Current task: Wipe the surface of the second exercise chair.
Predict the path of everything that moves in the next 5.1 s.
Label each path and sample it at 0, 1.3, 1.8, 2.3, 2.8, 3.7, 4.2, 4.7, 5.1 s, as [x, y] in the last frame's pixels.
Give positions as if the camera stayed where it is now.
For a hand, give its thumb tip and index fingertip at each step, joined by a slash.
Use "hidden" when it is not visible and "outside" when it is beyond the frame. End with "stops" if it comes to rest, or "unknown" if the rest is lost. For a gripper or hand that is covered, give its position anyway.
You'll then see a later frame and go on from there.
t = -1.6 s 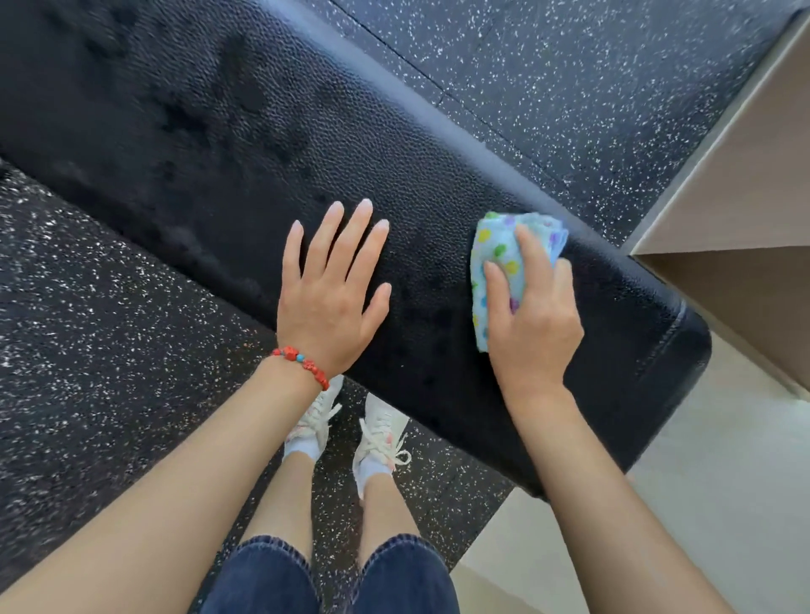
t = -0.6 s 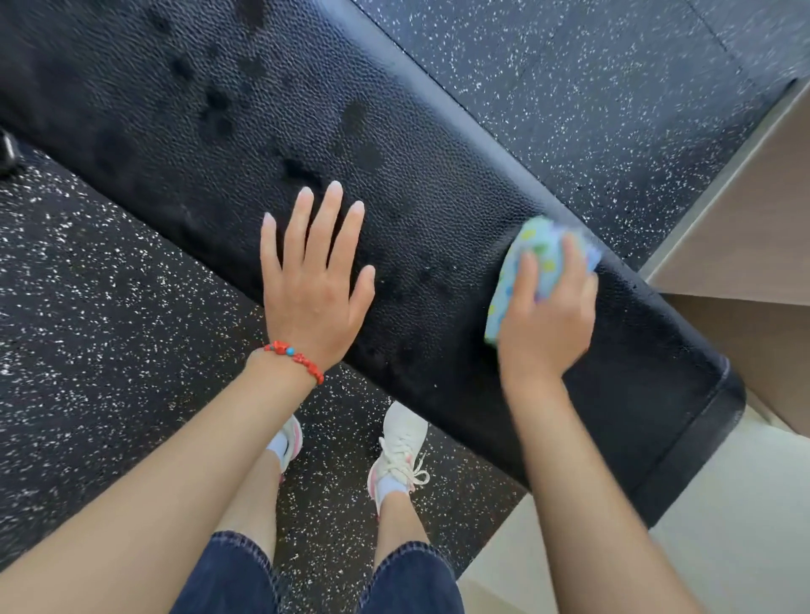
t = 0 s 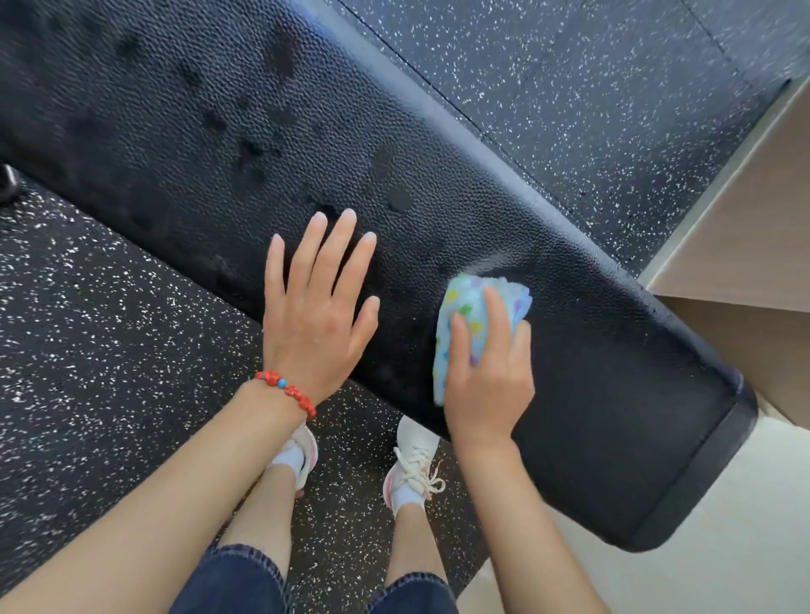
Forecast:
light blue polka-dot cloth: [473, 327] [399, 276] [419, 145] [364, 212] [376, 166] [218, 91] [331, 222] [252, 200] [48, 41]
left hand: [367, 286]/[360, 229] [293, 227]/[281, 165] [230, 195]/[208, 130] [225, 191]/[208, 125] [130, 100]/[112, 23] [43, 67]/outside [47, 69]/outside outside outside
right hand: [463, 307]/[490, 286] [390, 262]/[418, 238] [403, 129]/[435, 108] [350, 186]/[383, 165] [379, 139]/[424, 132] [194, 67]/[244, 64] [321, 197]/[367, 194] [249, 178]/[296, 177] outside/[100, 16]

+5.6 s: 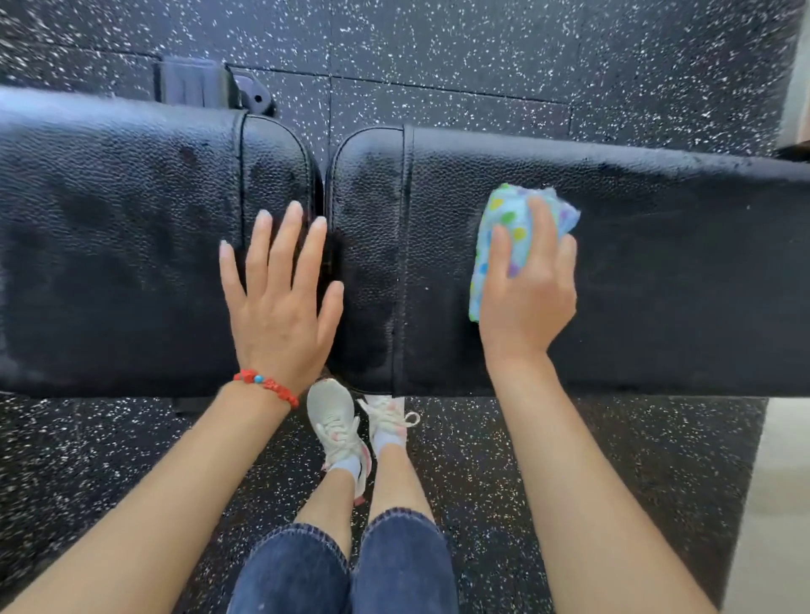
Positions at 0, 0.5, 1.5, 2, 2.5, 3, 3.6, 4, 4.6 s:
light blue polka-dot cloth: [514, 241] [539, 207] [380, 255] [344, 318] [266, 174] [211, 247] [134, 325] [51, 192] [10, 186]
left hand: [329, 273]/[311, 215] [321, 262]/[302, 208] [248, 288]/[220, 232] [224, 293]/[199, 237] [124, 302]/[82, 245] [73, 311]/[26, 256] [40, 315]/outside outside outside
right hand: [502, 223]/[526, 200] [529, 184]/[559, 162] [359, 236]/[384, 213] [327, 309]/[349, 279] [241, 158]/[269, 120] [179, 238]/[200, 200] [103, 313]/[125, 276] [9, 190]/[36, 146] outside

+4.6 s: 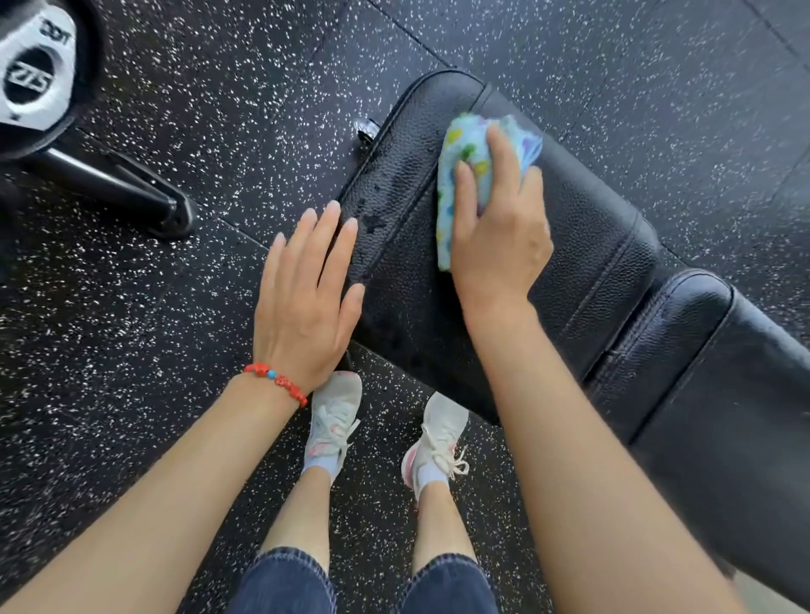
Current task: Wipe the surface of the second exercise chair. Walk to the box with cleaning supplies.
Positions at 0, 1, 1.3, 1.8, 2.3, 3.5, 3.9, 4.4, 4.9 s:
light blue polka-dot cloth: [480, 180] [518, 338] [553, 401] [738, 558] hidden hidden hidden hidden hidden
left hand: [352, 274]/[342, 219] [388, 312]/[387, 251] [392, 357]/[390, 292] [421, 497]/[393, 380] unknown
right hand: [458, 169]/[484, 140] [513, 321]/[536, 299] [552, 382]/[577, 353] [752, 532]/[785, 467] unknown

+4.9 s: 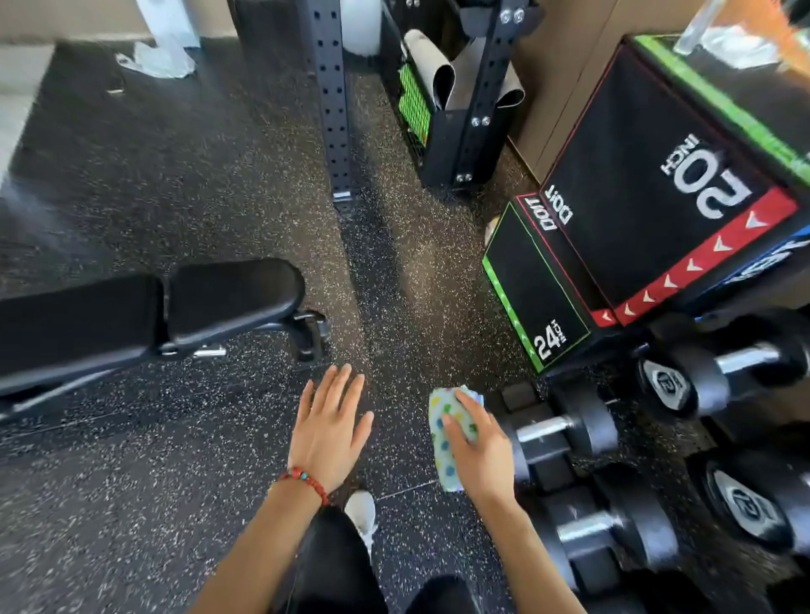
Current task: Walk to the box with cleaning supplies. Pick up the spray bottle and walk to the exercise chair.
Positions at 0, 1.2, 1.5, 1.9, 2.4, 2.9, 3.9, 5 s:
light blue polka-dot cloth: [454, 434] [474, 190] [471, 150] [493, 131] [569, 123] [637, 79] [695, 61] [625, 111]
clear spray bottle: [700, 24] [700, 24] [700, 24] [700, 24] [700, 24] [700, 24] [696, 39] [646, 76]
left hand: [368, 399]/[353, 395] [428, 173]/[418, 175] [435, 119]/[426, 129] [458, 111]/[454, 114] [543, 97]/[541, 100] [619, 60]/[623, 62] [707, 34]/[701, 34] [674, 58]/[660, 87]
right hand: [447, 414]/[454, 388] [471, 178]/[476, 169] [469, 139]/[478, 134] [493, 121]/[503, 118] [572, 114]/[584, 112] [642, 75]/[659, 67] [701, 57]/[719, 50] [636, 110]/[655, 112]

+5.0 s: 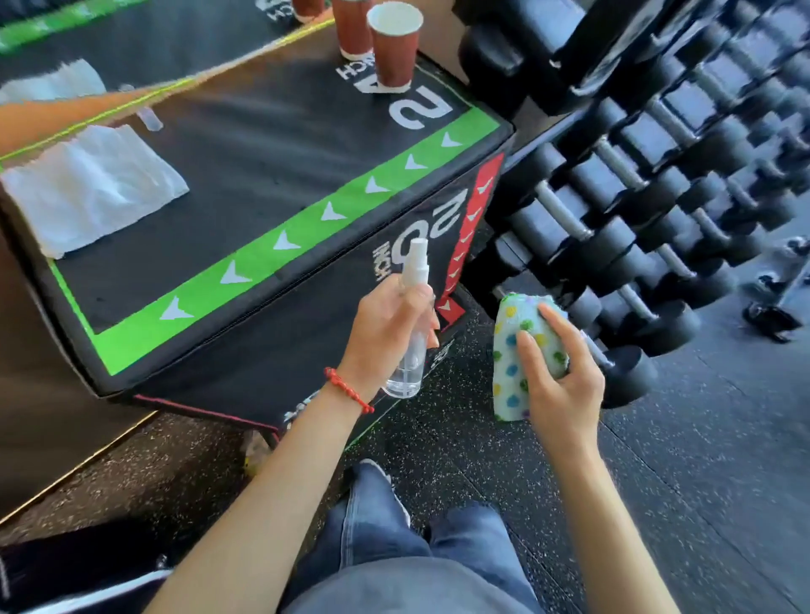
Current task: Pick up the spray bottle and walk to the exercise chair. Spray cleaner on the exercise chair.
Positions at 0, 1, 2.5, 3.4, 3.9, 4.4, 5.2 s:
light blue polka-dot cloth: [525, 353] outside outside outside outside outside hidden
clear spray bottle: [409, 329] outside outside outside outside outside outside
left hand: [432, 287]/[430, 301] outside outside outside outside outside outside
right hand: [522, 335]/[539, 305] outside outside outside outside outside unknown

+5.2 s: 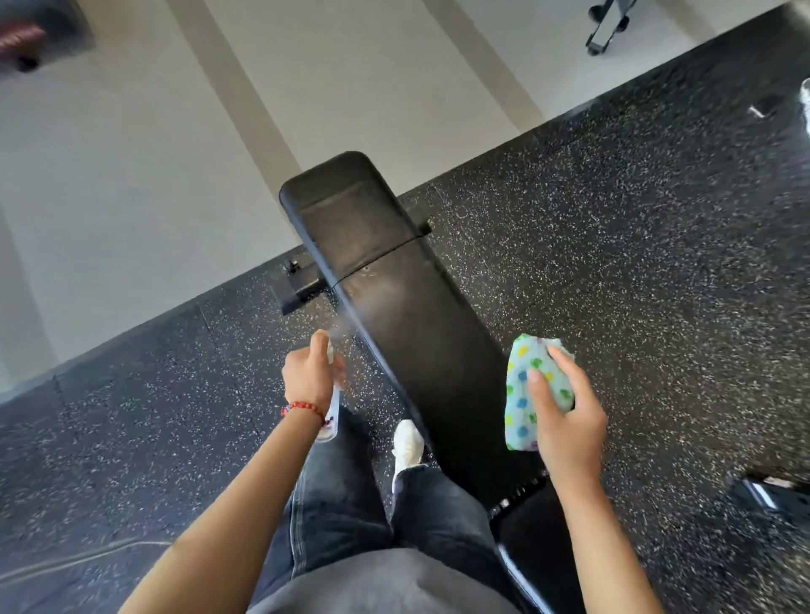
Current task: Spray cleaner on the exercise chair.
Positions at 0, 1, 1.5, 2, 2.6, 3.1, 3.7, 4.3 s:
light blue polka-dot cloth: [535, 389] [351, 192] [293, 181] [93, 253] outside outside outside outside
clear spray bottle: [330, 392] [205, 223] [136, 268] outside outside outside outside outside
left hand: [324, 332]/[347, 364] [197, 177]/[223, 206] [93, 216]/[148, 243] outside outside outside outside outside
right hand: [533, 370]/[546, 344] [351, 182]/[361, 156] [280, 171]/[283, 143] [68, 247]/[54, 222] outside outside outside outside

